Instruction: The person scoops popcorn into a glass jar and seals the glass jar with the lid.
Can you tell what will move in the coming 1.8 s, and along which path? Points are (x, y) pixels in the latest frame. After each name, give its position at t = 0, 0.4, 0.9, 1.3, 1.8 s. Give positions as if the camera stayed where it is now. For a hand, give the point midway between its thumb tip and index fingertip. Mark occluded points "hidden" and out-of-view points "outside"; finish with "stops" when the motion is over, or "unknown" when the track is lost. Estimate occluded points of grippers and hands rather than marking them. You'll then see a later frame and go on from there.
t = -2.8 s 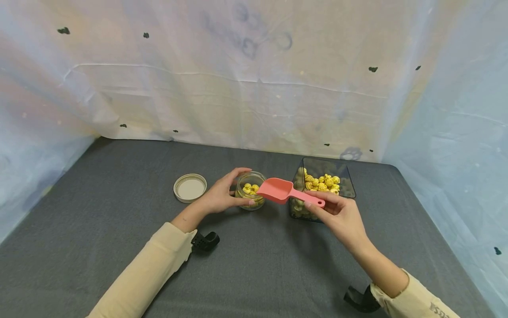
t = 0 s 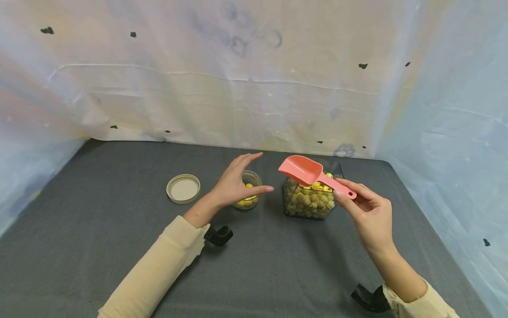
pink plastic scoop: (312, 174) (323, 172) (331, 173) (335, 174) (338, 176)
right hand: (334, 188) (345, 186) (352, 186) (356, 186) (359, 187)

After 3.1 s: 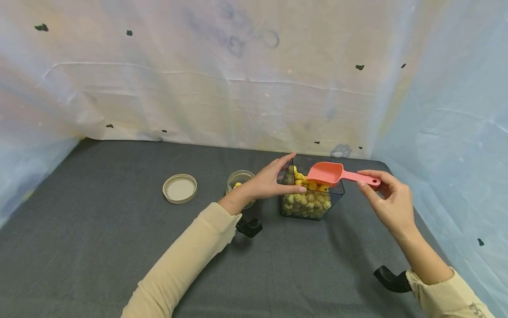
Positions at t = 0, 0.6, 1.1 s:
right hand: (357, 179) (354, 174) (348, 171)

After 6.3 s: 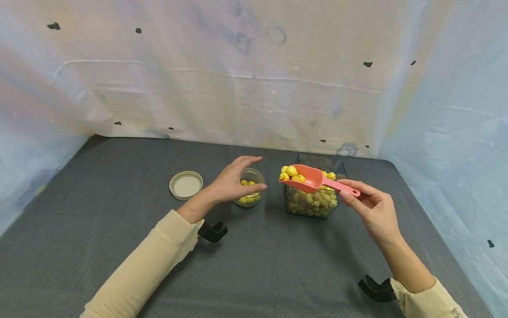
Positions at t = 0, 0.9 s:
pink plastic scoop: (316, 179) (300, 185)
left hand: (260, 172) (246, 181)
right hand: (338, 189) (322, 196)

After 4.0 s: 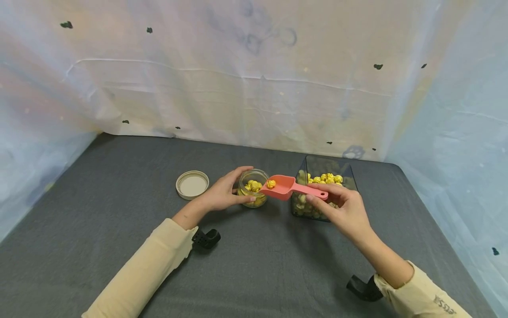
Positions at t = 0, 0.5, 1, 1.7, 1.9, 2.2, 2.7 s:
right hand: (306, 193) (308, 191) (310, 200) (307, 209) (307, 208) (309, 207) (319, 202)

